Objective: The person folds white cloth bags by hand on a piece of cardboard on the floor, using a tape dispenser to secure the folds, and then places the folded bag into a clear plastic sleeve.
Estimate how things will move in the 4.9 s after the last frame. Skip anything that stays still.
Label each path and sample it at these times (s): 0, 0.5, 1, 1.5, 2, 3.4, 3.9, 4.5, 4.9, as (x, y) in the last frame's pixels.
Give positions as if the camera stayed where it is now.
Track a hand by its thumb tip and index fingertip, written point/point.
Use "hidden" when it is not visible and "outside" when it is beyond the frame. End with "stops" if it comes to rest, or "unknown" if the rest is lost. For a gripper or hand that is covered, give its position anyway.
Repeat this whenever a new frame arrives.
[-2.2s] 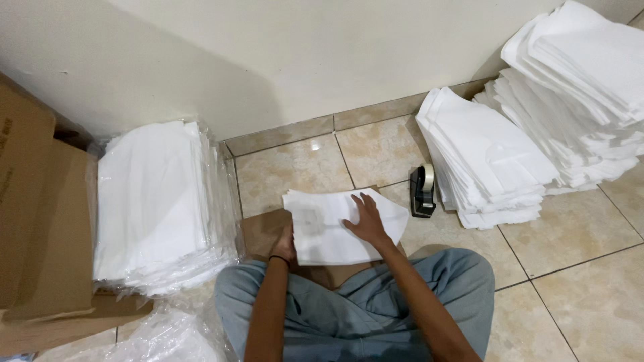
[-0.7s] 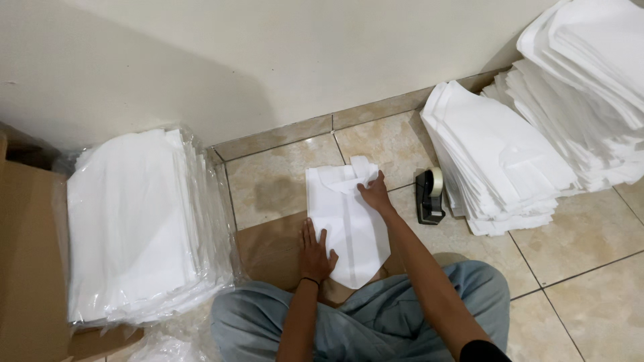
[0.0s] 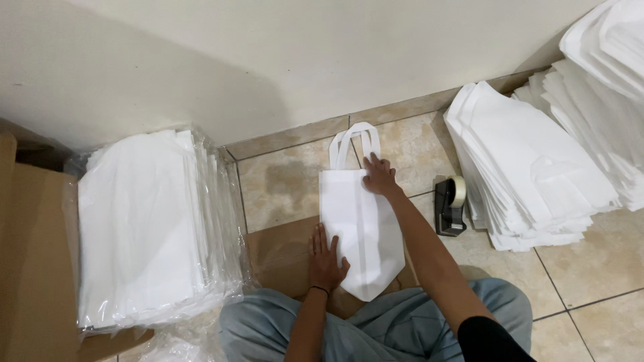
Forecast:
white cloth bag: (537, 149) (537, 149) (537, 149) (536, 160) (528, 258) (359, 244) (367, 233) stops
left hand: (344, 259)/(336, 238) (347, 258)/(339, 236) (473, 225)/(480, 222) (522, 223)/(529, 215) (492, 202)/(480, 196) (322, 248)/(320, 246) (321, 247)/(320, 242) (519, 212)/(523, 200) (534, 209)/(530, 201)
right hand: (365, 177)/(363, 159) (394, 237)/(389, 227) (554, 229)/(558, 216) (546, 233)/(546, 210) (523, 232)/(560, 196) (392, 246)/(401, 233) (403, 244)/(407, 231) (548, 209)/(554, 195) (543, 217)/(554, 192)

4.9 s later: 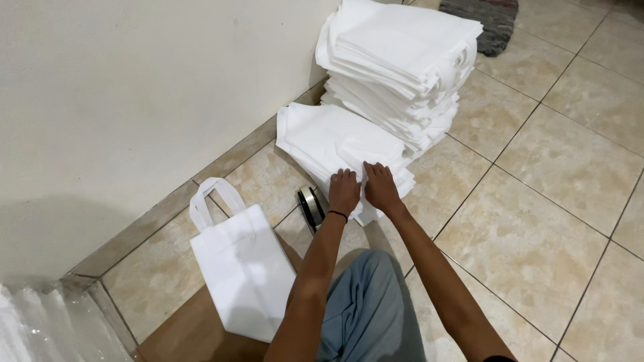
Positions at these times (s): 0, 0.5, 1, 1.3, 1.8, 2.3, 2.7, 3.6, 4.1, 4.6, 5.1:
white cloth bag: (341, 142) (341, 192) (254, 295) (260, 296) (263, 293) (260, 277) (252, 270) (244, 265) (245, 261) (238, 264) (238, 264)
left hand: (359, 182)/(355, 177) (288, 182)/(280, 181) (160, 292)/(199, 283) (219, 297)/(207, 300) (225, 292)/(213, 293) (218, 262)/(203, 263) (202, 272)/(194, 263) (221, 319)/(213, 282) (240, 286)/(245, 259) (340, 188)/(337, 168) (335, 193)/(339, 186)
right hand: (368, 184)/(365, 162) (299, 196)/(304, 181) (240, 239)/(258, 228) (259, 250)/(266, 234) (238, 221)/(244, 223) (241, 208)/(247, 208) (275, 246)/(275, 224) (290, 280)/(270, 255) (300, 253)/(294, 234) (361, 177)/(354, 154) (358, 189)/(354, 182)

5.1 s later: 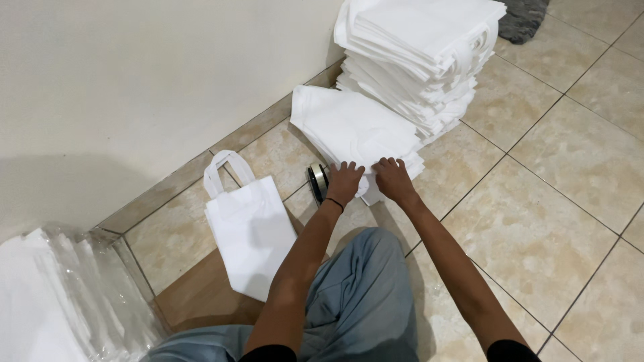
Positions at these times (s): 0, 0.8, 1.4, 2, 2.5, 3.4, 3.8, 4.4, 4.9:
white cloth bag: (356, 129) (290, 230) (286, 277) (295, 276) (266, 249) (252, 240) (252, 235) (257, 227) (257, 227)
left hand: (355, 179)/(360, 171) (260, 227)/(268, 215) (238, 240)/(231, 232) (247, 253)/(247, 242) (219, 217)/(213, 207) (258, 289)/(235, 245) (238, 278)/(238, 246) (301, 198)/(302, 186) (376, 175)/(369, 154)
right hand: (378, 176)/(375, 169) (241, 182)/(254, 170) (277, 225)/(282, 202) (268, 192)/(275, 195) (265, 182)/(263, 187) (313, 263)/(286, 220) (307, 249)/(286, 222) (319, 191)/(323, 187) (389, 170)/(374, 141)

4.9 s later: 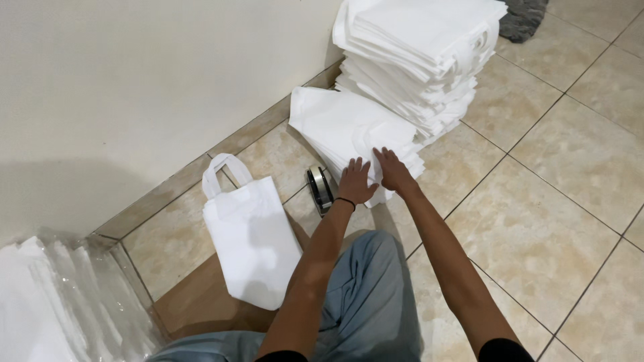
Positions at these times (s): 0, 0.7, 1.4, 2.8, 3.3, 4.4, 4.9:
white cloth bag: (354, 129) (357, 189) (261, 261) (271, 267) (255, 251) (255, 235) (242, 220)
left hand: (377, 185)/(368, 163) (326, 171)/(305, 164) (207, 232)/(217, 241) (225, 244)/(209, 237) (209, 213)/(195, 212) (240, 277)/(232, 246) (340, 180)/(338, 165)
right hand: (390, 180)/(373, 150) (326, 194)/(338, 171) (244, 209)/(254, 209) (250, 170)/(250, 174) (256, 187)/(256, 185) (307, 249)/(297, 221) (366, 172)/(365, 156)

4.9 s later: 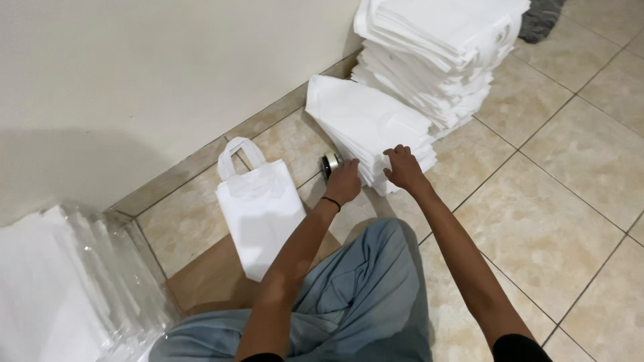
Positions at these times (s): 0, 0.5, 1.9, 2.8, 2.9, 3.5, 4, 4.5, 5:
white cloth bag: (369, 117) (369, 120) (297, 261) (288, 246) (284, 238) (272, 228) (266, 221) (266, 216) (264, 214)
left hand: (358, 178)/(357, 162) (374, 179)/(379, 169) (265, 250)/(257, 248) (250, 216)/(232, 222) (245, 209)/(227, 215) (226, 230)/(216, 220) (243, 270)/(237, 233) (247, 266)/(238, 235) (280, 273)/(277, 251)
right hand: (385, 170)/(385, 154) (398, 178)/(392, 154) (293, 219)/(296, 214) (266, 166)/(264, 175) (266, 169)/(266, 177) (304, 214)/(306, 195) (302, 245)/(289, 207) (296, 242)/(294, 209) (297, 267)/(285, 257)

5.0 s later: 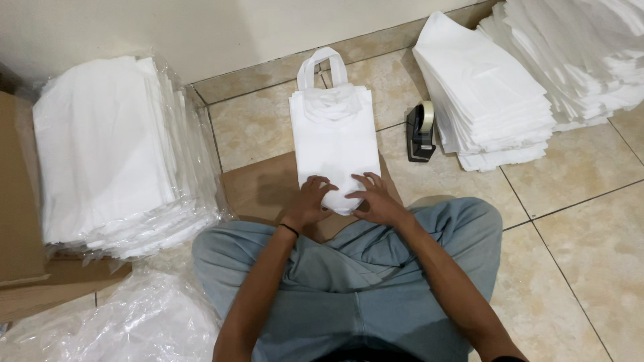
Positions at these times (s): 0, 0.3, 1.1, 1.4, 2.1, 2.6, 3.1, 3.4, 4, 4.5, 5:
left hand: (333, 213)/(337, 190) (336, 197)/(338, 196) (340, 202)/(339, 191) (336, 192)/(335, 189) (336, 197)/(336, 191) (337, 204)/(340, 194) (339, 195)/(338, 194) (338, 202)/(338, 188) (339, 190)/(335, 180) (329, 192)/(333, 170) (307, 205)/(305, 159)
right hand: (354, 213)/(345, 198) (352, 195)/(349, 193) (351, 192)/(347, 192) (349, 210)/(347, 201) (350, 209)/(348, 203) (349, 204)/(348, 201) (351, 210)/(347, 206) (349, 205)/(351, 202) (352, 197)/(359, 196) (349, 203)/(358, 176) (368, 192)/(375, 145)

